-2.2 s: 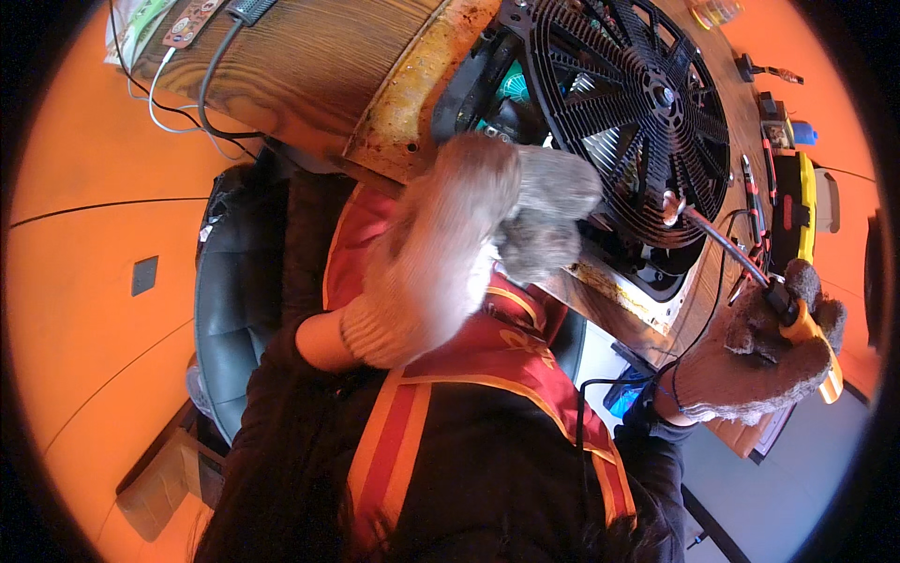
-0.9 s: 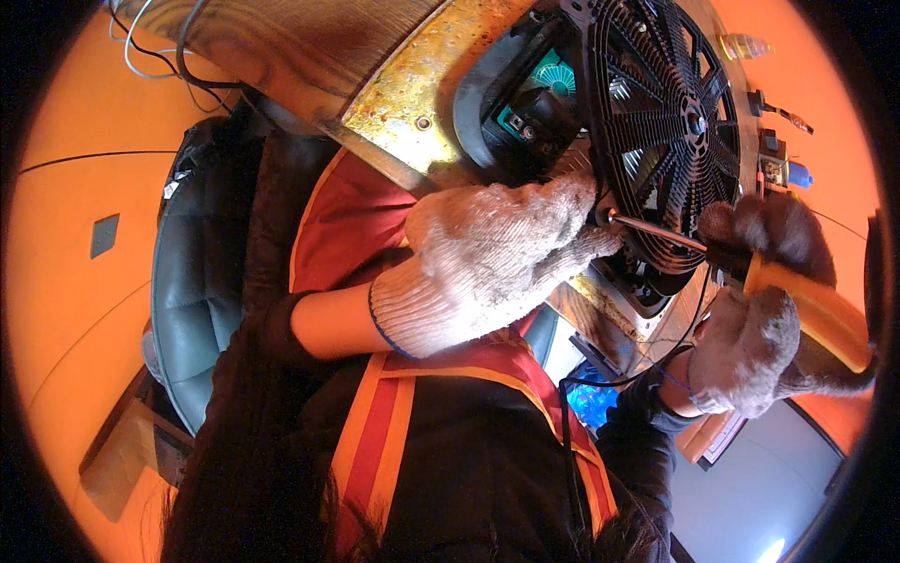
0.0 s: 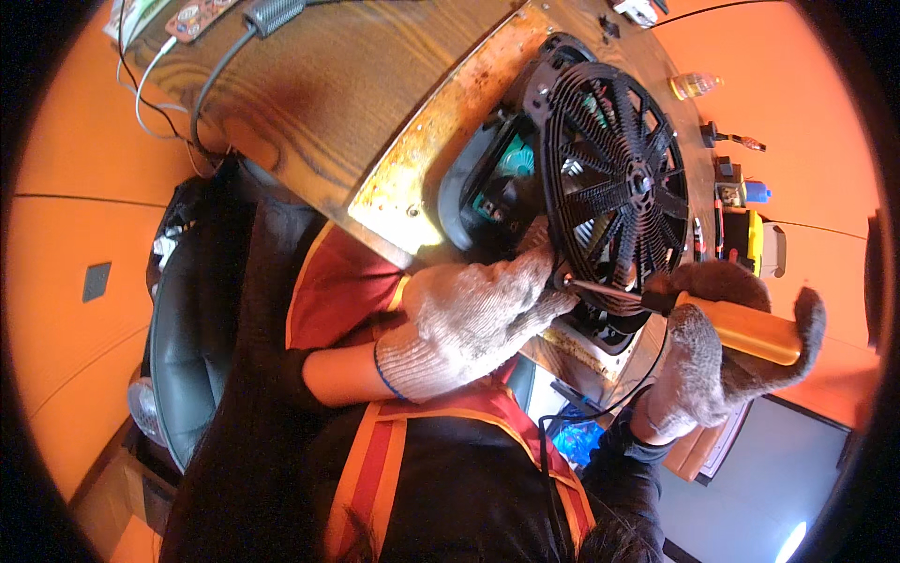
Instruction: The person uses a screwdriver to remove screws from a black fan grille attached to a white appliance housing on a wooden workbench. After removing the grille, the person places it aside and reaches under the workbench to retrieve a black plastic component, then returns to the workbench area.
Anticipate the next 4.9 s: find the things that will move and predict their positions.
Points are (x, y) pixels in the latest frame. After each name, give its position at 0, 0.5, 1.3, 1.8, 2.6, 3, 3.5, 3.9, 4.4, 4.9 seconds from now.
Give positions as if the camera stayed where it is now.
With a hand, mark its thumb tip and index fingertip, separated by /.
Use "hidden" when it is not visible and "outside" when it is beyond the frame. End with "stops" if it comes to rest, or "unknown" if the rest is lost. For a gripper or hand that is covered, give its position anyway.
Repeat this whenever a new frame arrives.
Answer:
yellow-handled screwdriver: (689, 311) (694, 355) (735, 360) (753, 336) (727, 380) (712, 425) (816, 402) (696, 351) (675, 329) (675, 329)
left hand: (531, 315)/(569, 277) (560, 308)/(539, 244) (527, 303)/(516, 243) (541, 291)/(521, 239) (544, 263)/(518, 218) (527, 281)/(557, 254) (490, 300)/(509, 260) (355, 139)/(360, 72) (365, 152)/(393, 95) (311, 150)/(336, 90)
right hand: (675, 318)/(821, 296) (606, 359)/(672, 291) (614, 345)/(727, 267) (619, 335)/(750, 282) (657, 291)/(805, 263) (635, 303)/(786, 316) (764, 339)/(814, 348) (676, 336)/(693, 327) (668, 340)/(682, 333) (594, 410)/(608, 381)

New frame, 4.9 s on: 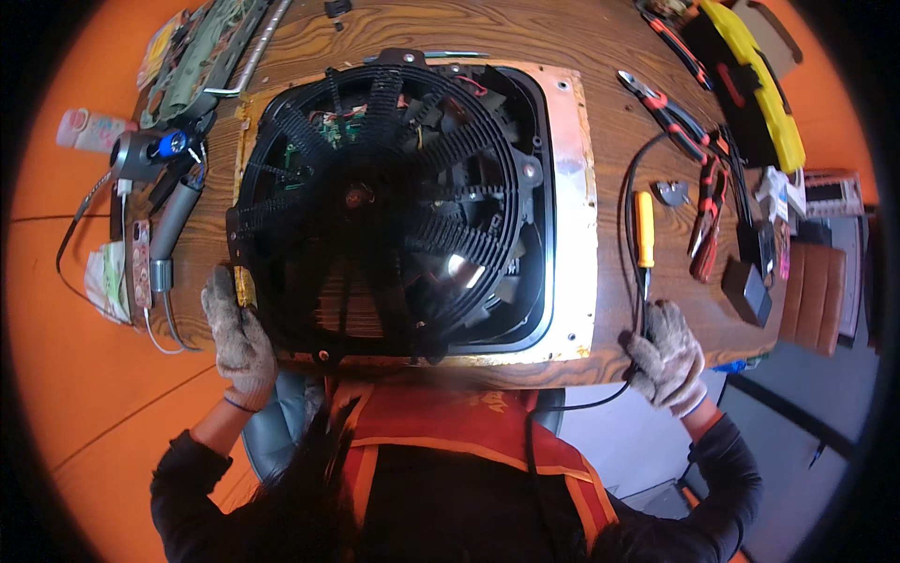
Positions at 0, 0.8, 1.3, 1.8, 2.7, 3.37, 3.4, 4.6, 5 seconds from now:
metal appliance panel with black fan grille: (394, 214) (394, 214) (394, 214) (401, 203) (385, 206) (756, 148) (767, 164) (656, 475) (674, 402)
left hand: (243, 312)/(225, 275) (261, 314)/(241, 275) (260, 306)/(249, 276) (250, 279)/(260, 290) (185, 279)/(227, 255) outside outside (778, 259)/(785, 247) (755, 230)/(748, 220)
right hand: (621, 376)/(626, 335) (616, 372)/(614, 333) (700, 303)/(703, 271) (615, 220)/(583, 223) (619, 228)/(610, 189) (851, 296)/(840, 269) (849, 317)/(839, 291) (640, 506)/(632, 503) (641, 428)/(633, 431)

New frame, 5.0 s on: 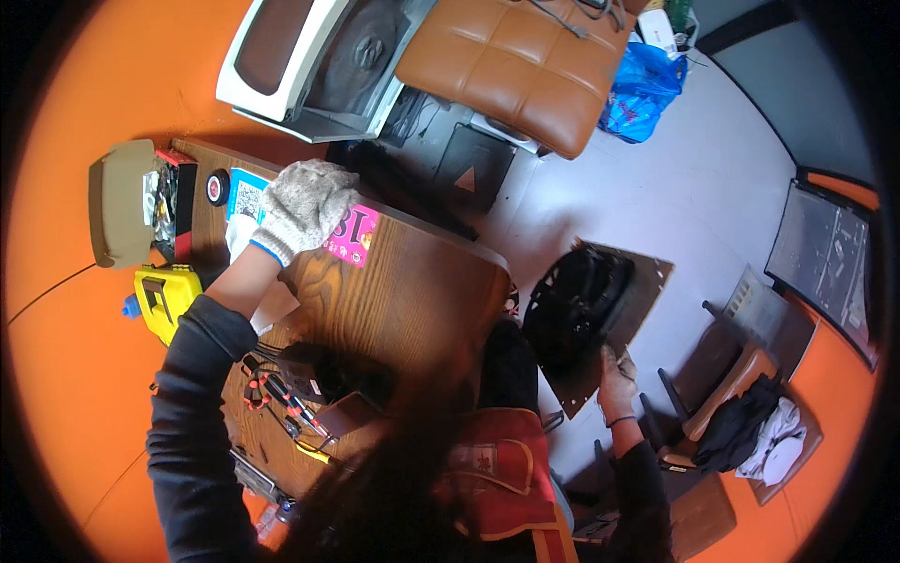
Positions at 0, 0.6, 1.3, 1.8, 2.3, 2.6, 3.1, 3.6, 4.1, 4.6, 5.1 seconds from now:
metal appliance panel with black fan grille: (591, 317) (498, 167) (463, 182) (522, 204) (523, 208) (520, 220) (539, 218) (554, 196) (567, 189) stops
left hand: (349, 202)/(349, 184) (367, 211)/(365, 191) (368, 211)/(367, 194) (374, 200)/(369, 192) (371, 219)/(367, 201) (373, 221)/(365, 199) (363, 216)/(360, 195) (348, 228)/(350, 202) (335, 236)/(341, 207) (349, 241)/(354, 208) (335, 282)/(348, 239)
right hand: (603, 348)/(612, 343) (517, 189)/(518, 164) (474, 203)/(484, 185) (546, 220)/(552, 203) (535, 217)/(542, 214) (536, 228)/(543, 222) (562, 245)/(565, 224) (588, 212)/(587, 199) (598, 195)/(601, 184) (536, 229)/(531, 211) (450, 248)/(452, 226)

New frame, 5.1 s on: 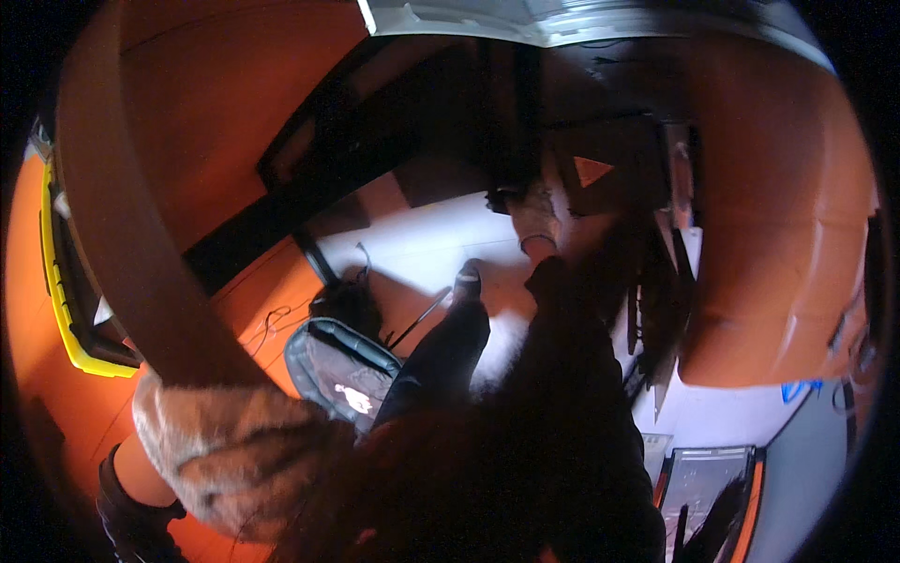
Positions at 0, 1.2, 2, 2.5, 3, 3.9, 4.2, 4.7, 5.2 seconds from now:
metal appliance panel with black fan grille: (658, 310) (658, 310) (658, 310) (658, 310) (658, 310) (669, 280) (631, 301) (616, 292) hidden
flat black plastic component: (513, 127) (497, 178) (521, 310) (520, 336) (521, 338) hidden hidden hidden hidden
left hand: (305, 463)/(346, 448) (370, 440)/(401, 394) (372, 386)/(412, 358) (355, 372)/(393, 361) (356, 376)/(402, 357) (404, 362)/(441, 336) (422, 374)/(466, 333) (442, 423)/(489, 391) (412, 333)/(460, 370)
right hand: (508, 197)/(532, 175) (509, 217)/(511, 219) (530, 335)/(525, 325) (532, 361)/(530, 347) (543, 347)/(537, 328) (640, 346)/(651, 324) (635, 350)/(648, 327) (624, 351)/(630, 304) (532, 221)/(518, 166)

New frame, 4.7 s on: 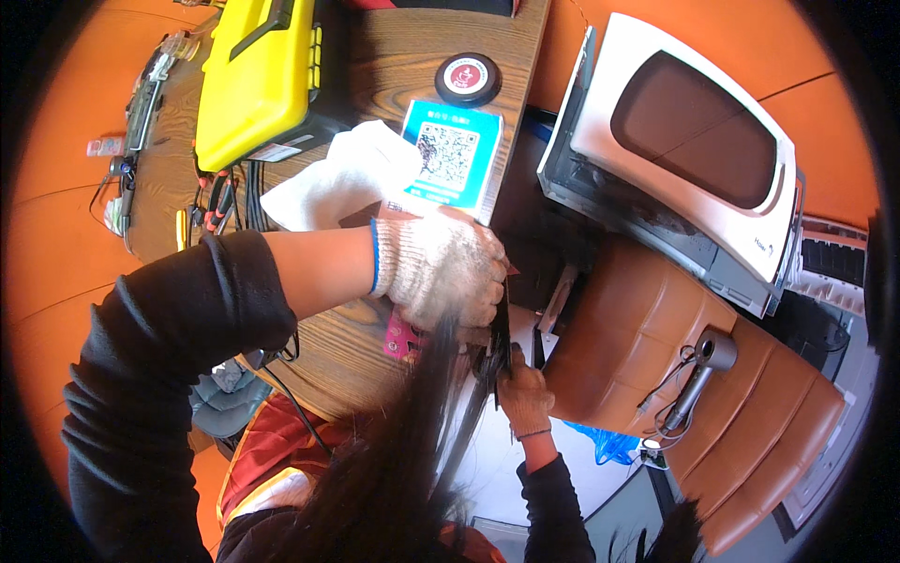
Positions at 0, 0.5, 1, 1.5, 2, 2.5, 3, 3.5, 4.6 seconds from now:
metal appliance panel with black fan grille: (502, 338) hidden hidden hidden (519, 188) (497, 219) (510, 216) (493, 208) (494, 208)
left hand: (469, 326)/(486, 323) (482, 276)/(489, 303) (461, 300)/(494, 318) (461, 329)/(480, 349) (446, 339)/(452, 353) (442, 295)/(439, 304) (427, 298)/(432, 309) (475, 336)/(478, 330) (472, 307)/(475, 306)
right hand: (501, 370)/(511, 345) (484, 272)/(494, 241) (459, 215)/(464, 194) (465, 192)/(469, 176) (459, 178)/(461, 167) (507, 227)/(507, 225) (536, 218)/(535, 210) (526, 203)/(524, 199) (530, 205)/(530, 200)

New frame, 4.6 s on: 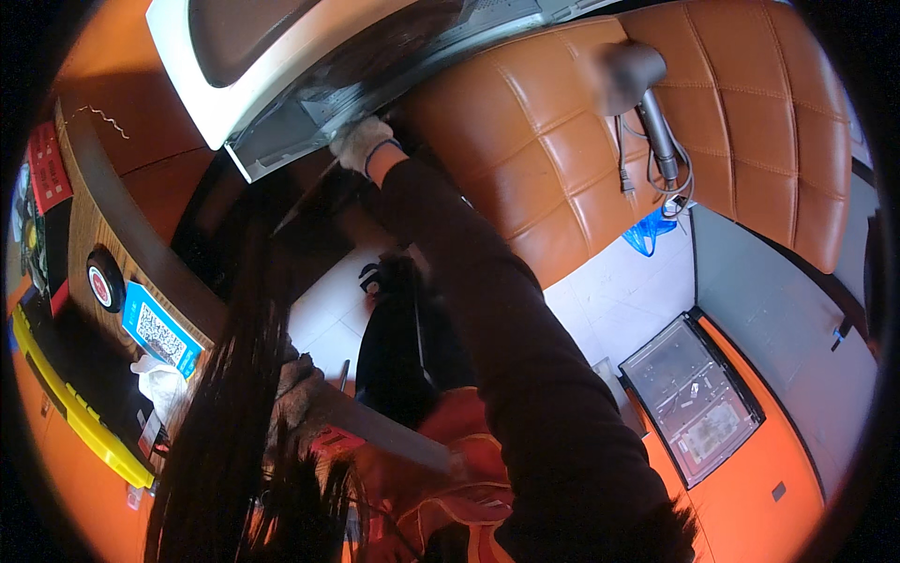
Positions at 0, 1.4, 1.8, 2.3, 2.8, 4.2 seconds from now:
metal appliance panel with black fan grille: (321, 197) (371, 192) stops
gray hair dryer with cord: (644, 99) (649, 110) (652, 104) (669, 99) (678, 93) outside
left hand: (308, 387)/(312, 379) (276, 371)/(277, 353) (265, 375)/(267, 356) (256, 379)/(255, 357) (262, 380)/(261, 355) (331, 383)/(332, 357)
right hand: (342, 155)/(341, 150) (596, 193)/(599, 161) (598, 203)/(600, 167) (672, 218)/(599, 186) (694, 205)/(612, 178) outside

